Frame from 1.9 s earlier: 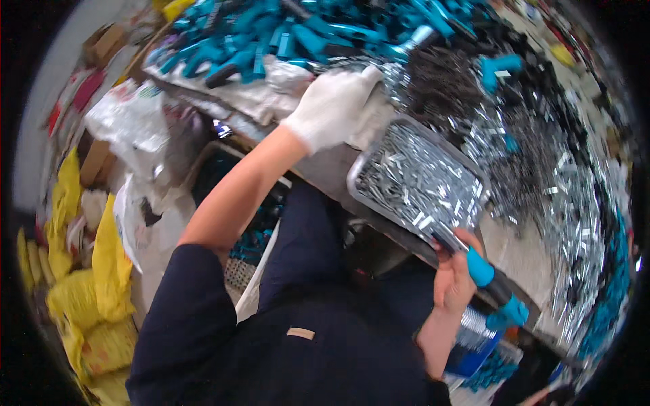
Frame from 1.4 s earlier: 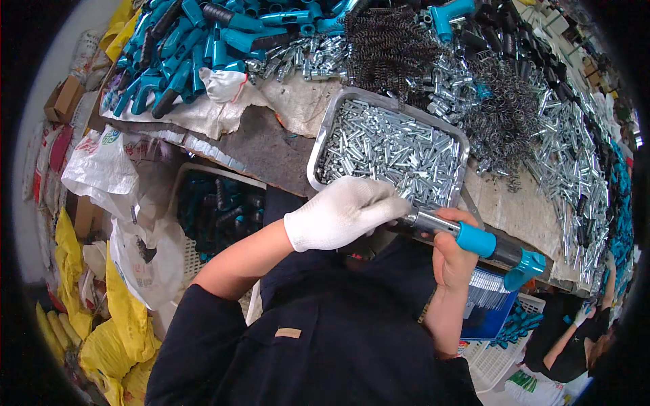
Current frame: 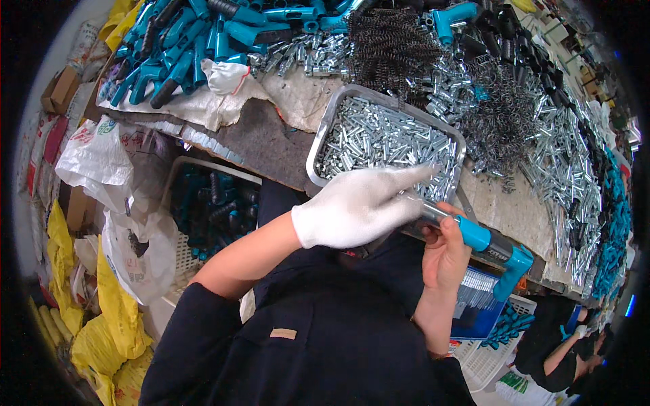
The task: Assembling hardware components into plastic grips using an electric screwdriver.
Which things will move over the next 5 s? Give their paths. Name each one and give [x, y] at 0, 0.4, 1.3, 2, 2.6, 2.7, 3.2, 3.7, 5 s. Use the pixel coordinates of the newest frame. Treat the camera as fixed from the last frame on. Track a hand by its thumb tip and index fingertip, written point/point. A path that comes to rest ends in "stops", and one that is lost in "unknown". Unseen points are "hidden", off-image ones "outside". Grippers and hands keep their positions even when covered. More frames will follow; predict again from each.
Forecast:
teal and black tool with metal barrel: [477, 236] [475, 242] [384, 237] [349, 226] hidden hidden hidden [343, 271] hidden
left hand: [410, 200]/[424, 169] [410, 269]/[409, 254] [336, 191]/[340, 181] [338, 189]/[340, 184] [377, 254]/[370, 248] [378, 257]/[371, 251] [380, 257]/[372, 252] [357, 278]/[334, 263] [253, 203]/[257, 185]
right hand: [447, 219]/[444, 205] [442, 241]/[440, 226] [377, 246]/[388, 247] [346, 235]/[358, 223] [346, 230]/[356, 225] [343, 230]/[354, 230] [349, 223]/[355, 222] [364, 223]/[353, 221] [421, 276]/[404, 262]

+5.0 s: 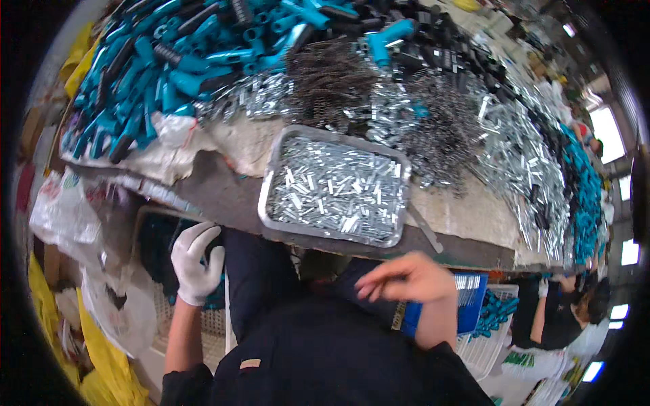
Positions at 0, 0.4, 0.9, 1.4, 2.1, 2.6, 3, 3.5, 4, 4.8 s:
slotted steel sleeve: hidden [480, 170] [453, 203] [241, 202] [245, 203] [246, 203] [243, 205] [243, 207] [248, 201] [242, 196]
left hand: [217, 250]/[218, 233] [302, 224]/[308, 210] [386, 216]/[394, 210] [209, 170]/[230, 190] [213, 174]/[234, 195] [213, 174]/[235, 193] [209, 177]/[231, 195] [213, 177]/[230, 197] [219, 173]/[235, 192] [213, 168]/[235, 181]
right hand: [384, 294]/[366, 284] [486, 177]/[490, 173] [469, 213]/[466, 210] [505, 164]/[514, 163] [478, 144]/[487, 139] [493, 141]/[496, 144] [498, 109]/[500, 105] [496, 100]/[495, 101] [519, 117]/[518, 119] [406, 306]/[404, 297]

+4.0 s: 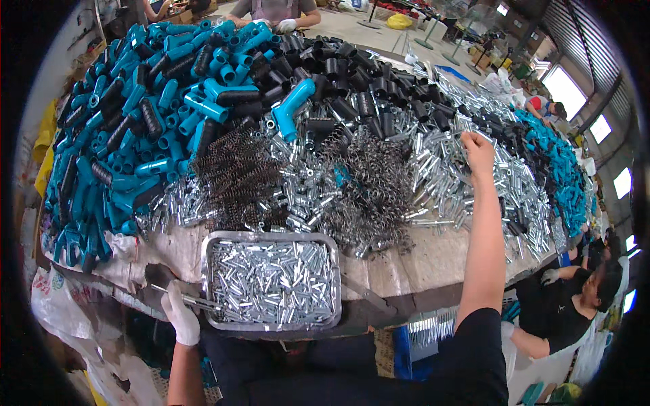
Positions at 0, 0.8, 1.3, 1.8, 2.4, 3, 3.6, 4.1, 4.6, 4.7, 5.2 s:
slotted steel sleeve: [199, 302] [192, 299] [194, 301] [193, 303] [196, 304] [233, 320] [276, 334] [189, 278] stops
shiny steel inner tube: hidden hidden hidden hidden [385, 267] [293, 335] [236, 296] [197, 260] stops
coil spring: hidden hidden hidden hidden hidden hidden hidden hidden [346, 131] [358, 118] [335, 191]
left hand: [168, 282]/[186, 296] [161, 279]/[183, 287] [161, 282]/[181, 292] [162, 285]/[183, 297] [172, 287]/[193, 291] [272, 329]/[281, 317] [269, 346]/[264, 325] [190, 280]/[197, 280] stops
right hand: [461, 136]/[461, 137] [386, 358]/[384, 351] [469, 255]/[470, 252] [487, 163]/[487, 150] [378, 276]/[388, 257] [292, 334]/[284, 331] [286, 321]/[283, 313] [312, 187]/[322, 172] [337, 145]/[355, 136] [349, 131]/[369, 125] [329, 200]/[343, 177]

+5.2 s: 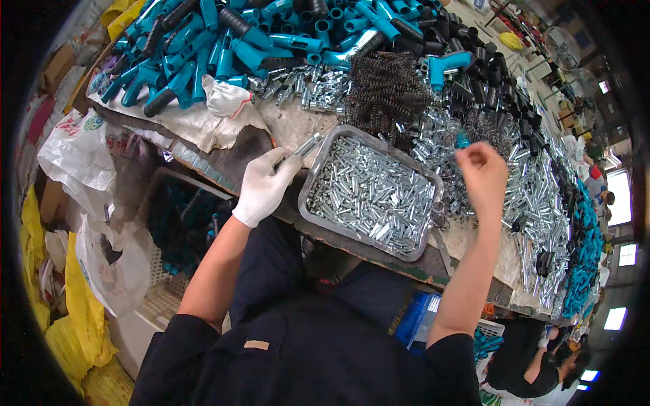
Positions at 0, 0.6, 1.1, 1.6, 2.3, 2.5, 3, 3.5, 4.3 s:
slotted steel sleeve: [289, 158] [317, 186] [371, 258] hidden hidden hidden hidden [361, 245] [348, 238]
shiny steel inner tube: [308, 144] [351, 176] [396, 260] hidden hidden hidden hidden [395, 237] [377, 234]
coil spring: [465, 148] [429, 178] [389, 258] [272, 138] [273, 133] [269, 134] [387, 254] [385, 239] [367, 236]
long steel firing pin: hidden hidden hidden hidden hidden [459, 315] [443, 285] [417, 236] [401, 228]
left hand: [296, 159]/[296, 166] [326, 192]/[323, 184] [369, 270]/[377, 236] [264, 136]/[273, 137] [258, 136]/[271, 142] [253, 135]/[267, 138] [396, 267]/[389, 258] [372, 255]/[359, 252] [349, 244]/[347, 248]
right hand: [460, 152]/[474, 141] [445, 174]/[430, 172] [377, 264]/[379, 247] [434, 314]/[432, 315] [455, 317]/[456, 319] [454, 316]/[455, 318] [456, 288]/[458, 280] [420, 238]/[410, 233] [403, 225]/[392, 219]

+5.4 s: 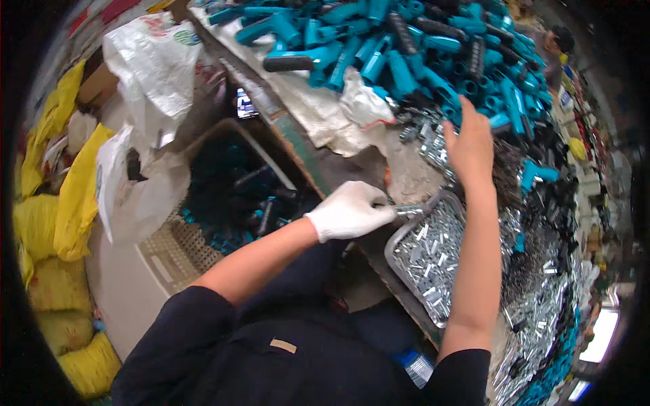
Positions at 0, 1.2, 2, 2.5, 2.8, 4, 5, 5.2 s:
slotted steel sleeve: [391, 210] [431, 311] hidden hidden hidden [439, 318] [426, 322] [425, 321]
teal plastic grip housing: hidden [444, 319] [429, 295] [431, 264] [436, 266] [486, 294] [461, 282] [453, 287]
left hand: [390, 212]/[379, 211] [429, 304]/[412, 304] [425, 303]/[419, 301] [420, 275]/[417, 269] [426, 278]/[424, 262] [439, 253]/[439, 249] [454, 251]/[456, 243] [468, 275]/[468, 269]
right hand: [450, 125]/[466, 104] [469, 324]/[464, 313] [454, 294]/[445, 285] [453, 278]/[454, 278] [438, 279]/[443, 280] [493, 299]/[486, 286] [471, 288]/[461, 268] [469, 286]/[456, 275]

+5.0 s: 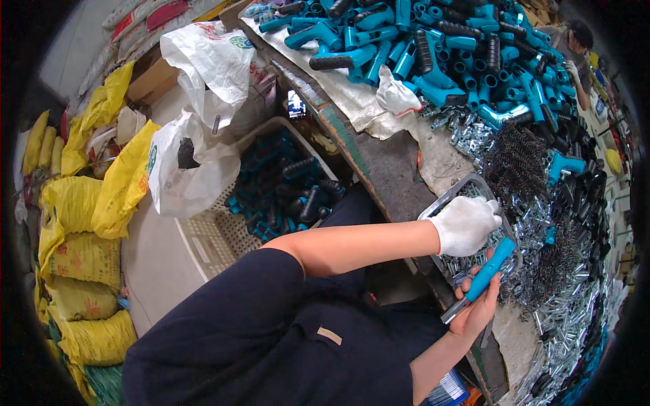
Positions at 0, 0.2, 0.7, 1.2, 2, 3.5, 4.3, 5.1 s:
slotted steel sleeve: [454, 311] [452, 309] [450, 306] [447, 306] [458, 312] [463, 318] [457, 327] [458, 309]
teal plastic grip housing: [491, 269] [483, 275] [492, 267] [490, 267] [496, 274] [503, 275] [509, 291] [500, 278]
left hand: [483, 234]/[485, 227] [496, 255]/[496, 251] [493, 268]/[493, 266] [491, 265]/[489, 261] [467, 238]/[466, 235] [495, 269]/[494, 265] [504, 291]/[496, 284] [553, 156]/[536, 144]
right hand: [500, 274]/[491, 255] [498, 274]/[486, 262] [500, 276]/[489, 261] [499, 277]/[492, 261] [507, 277]/[497, 260] [508, 281]/[499, 260] [516, 304]/[507, 273] [507, 288]/[494, 272]

